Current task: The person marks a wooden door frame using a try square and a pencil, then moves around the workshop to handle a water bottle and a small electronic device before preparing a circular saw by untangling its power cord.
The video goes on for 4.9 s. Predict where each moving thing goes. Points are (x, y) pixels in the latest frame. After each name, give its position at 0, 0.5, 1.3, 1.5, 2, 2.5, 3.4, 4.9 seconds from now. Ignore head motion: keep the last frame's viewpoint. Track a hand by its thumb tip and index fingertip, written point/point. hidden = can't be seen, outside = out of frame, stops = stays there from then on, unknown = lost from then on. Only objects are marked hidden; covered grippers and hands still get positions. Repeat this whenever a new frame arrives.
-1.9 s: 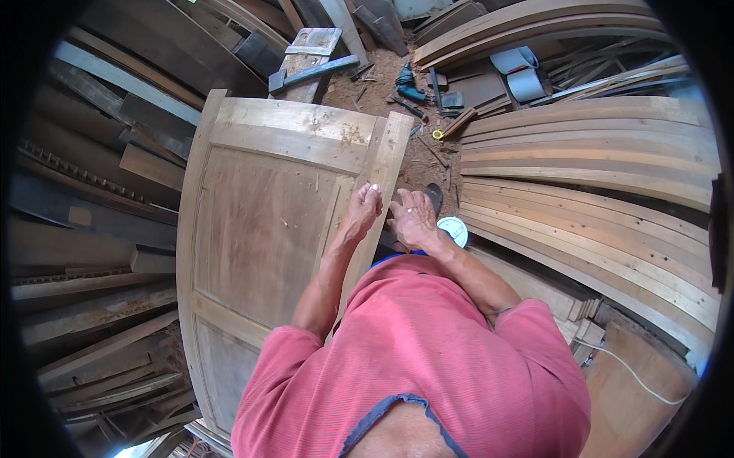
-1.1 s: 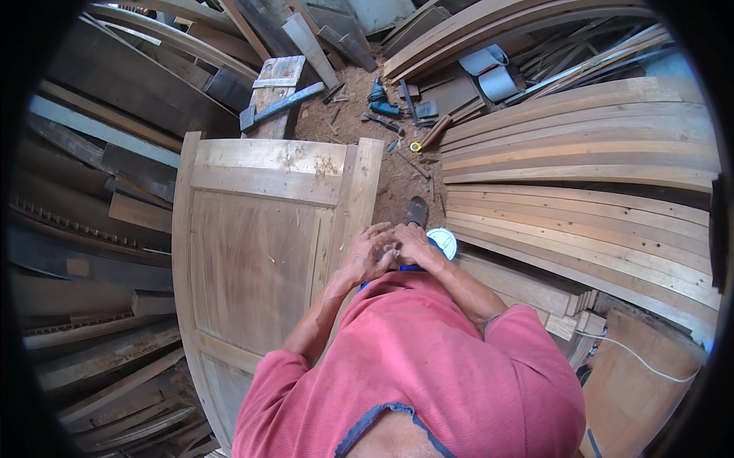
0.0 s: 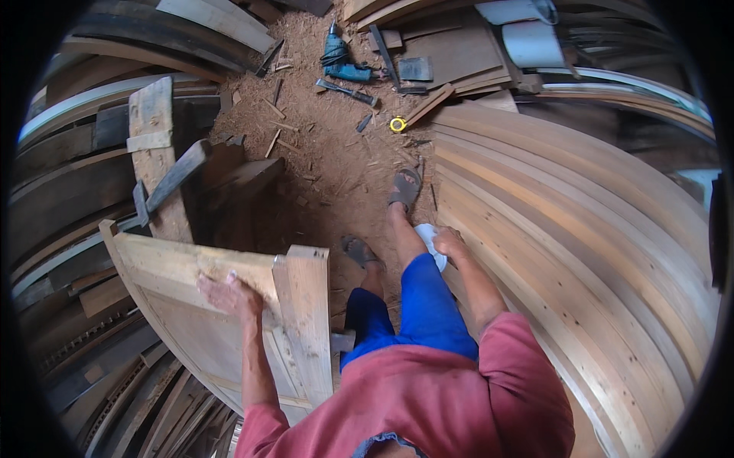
metal try square with dark handle: (389, 64) (389, 64) (389, 64) (392, 66) (356, 104) (300, 189) (253, 296) (252, 291)
dark pencil: hidden (436, 190) (438, 121) (439, 100) (433, 143) (412, 251) (367, 268) (368, 263)
left hand: (231, 275)/(201, 276) (215, 302)/(190, 296) (229, 303)/(202, 295) (234, 306)/(210, 300) (240, 275)/(204, 273) (276, 271)/(216, 262) (351, 295)/(316, 269) (354, 292)/(314, 264)
right hand: (434, 238)/(435, 232) (433, 205)/(437, 197) (410, 89)/(413, 84) (413, 88)/(415, 88) (391, 125)/(402, 127) (399, 210)/(396, 197) (347, 274)/(345, 266) (350, 271)/(347, 258)

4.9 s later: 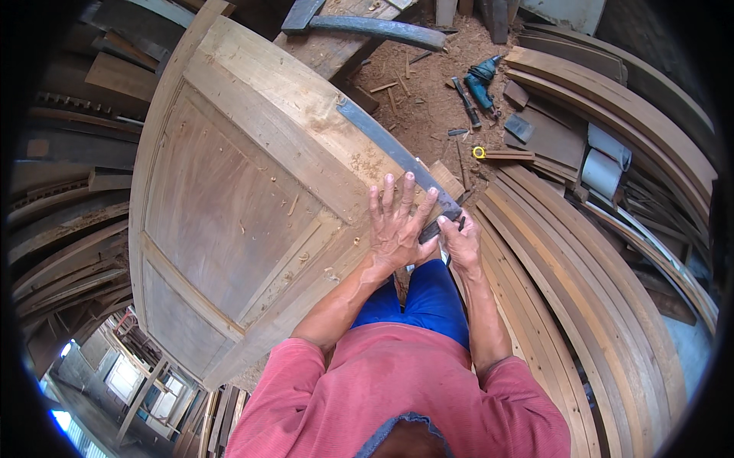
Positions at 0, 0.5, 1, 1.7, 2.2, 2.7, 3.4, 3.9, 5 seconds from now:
metal try square with dark handle: (408, 165) (409, 164) (407, 161) (402, 158) (404, 161) (403, 158) (474, 156) (392, 152) (216, 289)
dark pencil: (461, 222) (506, 217) (483, 200) (452, 186) (469, 182) (455, 179) (497, 228) hidden (240, 311)
left hand: (433, 239)/(436, 191) (433, 240)/(436, 193) (434, 240)/(436, 193) (434, 238)/(437, 190) (433, 240)/(436, 193) (434, 240)/(438, 193) (418, 234)/(407, 189) (370, 291)/(366, 261) (301, 330)/(292, 317)
right hand: (442, 219)/(442, 208) (510, 203)/(502, 193) (480, 196)/(475, 186) (449, 187)/(446, 175) (464, 183)/(458, 171) (451, 178)/(443, 174) (499, 212)/(489, 214) (436, 207)/(427, 205) (219, 307)/(224, 306)

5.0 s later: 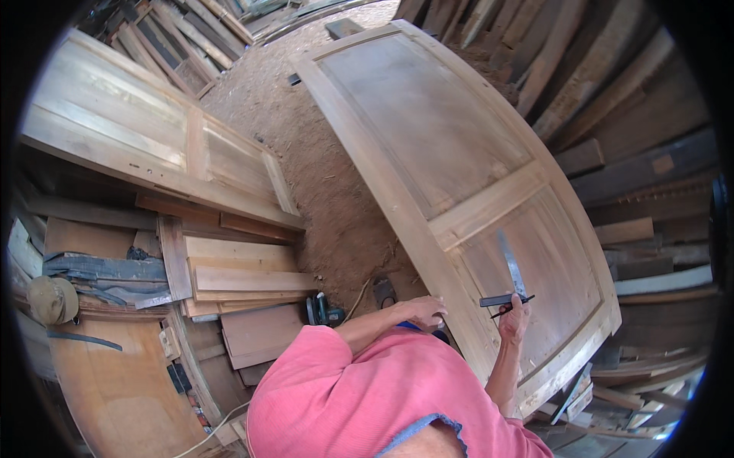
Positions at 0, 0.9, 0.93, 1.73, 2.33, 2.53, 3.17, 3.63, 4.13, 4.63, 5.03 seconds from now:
metal try square with dark handle: (514, 273) (418, 165) (413, 158) (350, 95) (345, 69) (340, 66) (344, 51) (350, 55) (352, 59) (331, 40) (333, 6)
dark pencil: (508, 309) (437, 201) (433, 196) (365, 122) (349, 92) (344, 86) (343, 67) (351, 63) (353, 64) (350, 31) (345, 3)
left hand: (439, 320)/(445, 309) (308, 288)/(309, 290) (308, 282)/(310, 284) (278, 250)/(278, 254) (256, 135)/(253, 140) (260, 115)/(258, 119) (301, 65)/(306, 58) (305, 68)/(316, 66) (289, 60)/(293, 62) (286, 56)/(287, 57) (290, 55)/(289, 56)
right hand: (520, 293)/(514, 293) (442, 184)/(432, 187) (438, 178)/(428, 181) (368, 108)/(359, 113) (357, 81)/(347, 82) (351, 76)/(342, 77) (350, 58)/(345, 60) (349, 61)/(348, 64) (351, 62)/(349, 67) (346, 30)/(350, 34) (341, 3)/(340, 8)

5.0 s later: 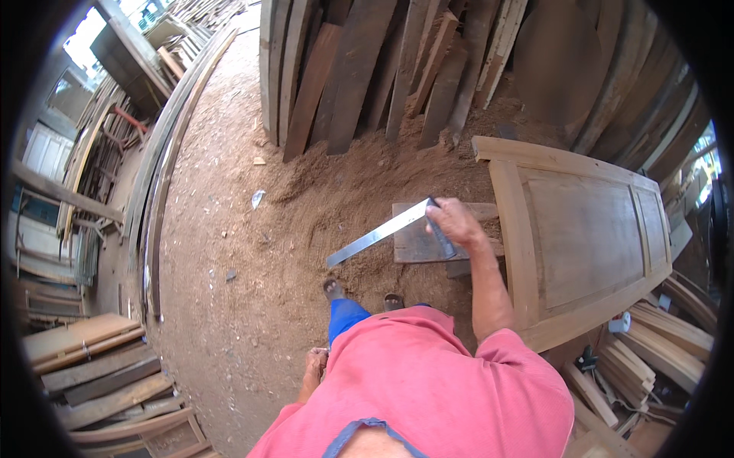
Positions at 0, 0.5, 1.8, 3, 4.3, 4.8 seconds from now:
metal try square with dark handle: (390, 228) (375, 182) (459, 199) (422, 200) (412, 200) (405, 199)
dark pencil: (434, 203) hidden hidden (398, 190) hidden (390, 192)
left hand: (326, 348)/(326, 351) (265, 245)/(266, 249) (482, 148)/(479, 146) (491, 158)/(490, 160) (499, 177)/(486, 185) (498, 157)/(518, 165)
right hand: (429, 209)/(431, 220) (386, 170)/(385, 185) (445, 190)/(438, 198) (417, 201)/(409, 199) (412, 204)/(405, 198) (408, 200)/(398, 200)

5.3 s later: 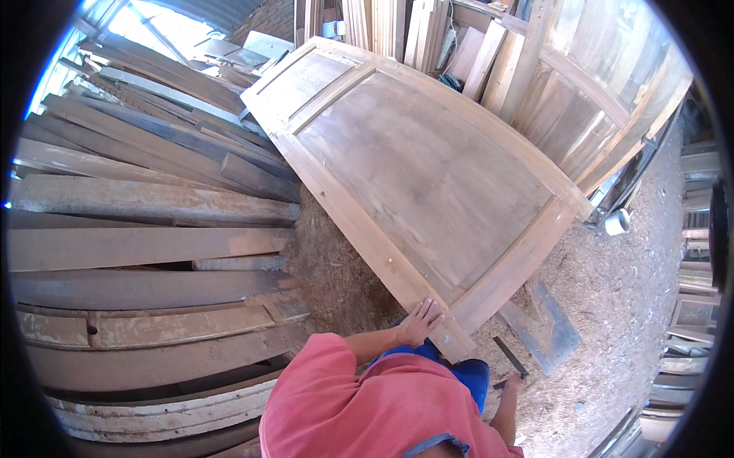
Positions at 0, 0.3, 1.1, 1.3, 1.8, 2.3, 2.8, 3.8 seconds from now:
metal try square with dark handle: (513, 360) (516, 376) (580, 362) (574, 342) (562, 351) (542, 328) (531, 313) (513, 302)
dark pencil: (502, 385) (499, 393) (514, 389) (518, 388) (530, 384) (514, 372) (510, 354) (481, 339)
left hand: (420, 342)/(440, 314) (419, 338)/(440, 316) (418, 335)/(433, 310) (415, 336)/(430, 308) (415, 334)/(428, 305) (418, 334)/(429, 307) (408, 307)/(409, 296) (402, 280)/(397, 252)
right hand: (516, 372)/(517, 376) (515, 385)/(508, 388) (569, 369)/(561, 370) (558, 359)/(556, 361) (547, 365)/(550, 364) (523, 353)/(525, 353) (519, 333)/(521, 335) (490, 316)/(491, 316)

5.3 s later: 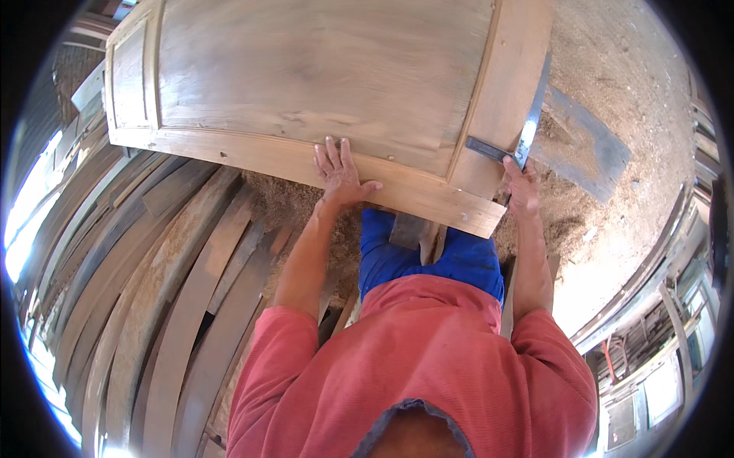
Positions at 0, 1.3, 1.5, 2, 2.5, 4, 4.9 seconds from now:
metal try square with dark handle: (530, 126) (483, 198) (477, 195) (468, 200) (471, 181) stops
dark pencil: hidden hidden hidden (465, 248) hidden hidden (489, 233)
left hand: (380, 185)/(339, 143) (377, 192)/(358, 145) (418, 241)/(442, 202) unknown
right hand: (506, 158)/(508, 157) (459, 239)/(459, 234) (450, 236)/(449, 231) (454, 240)/(453, 238) (450, 225)/(453, 220) (453, 227)/(454, 222) (489, 238)/(491, 234)

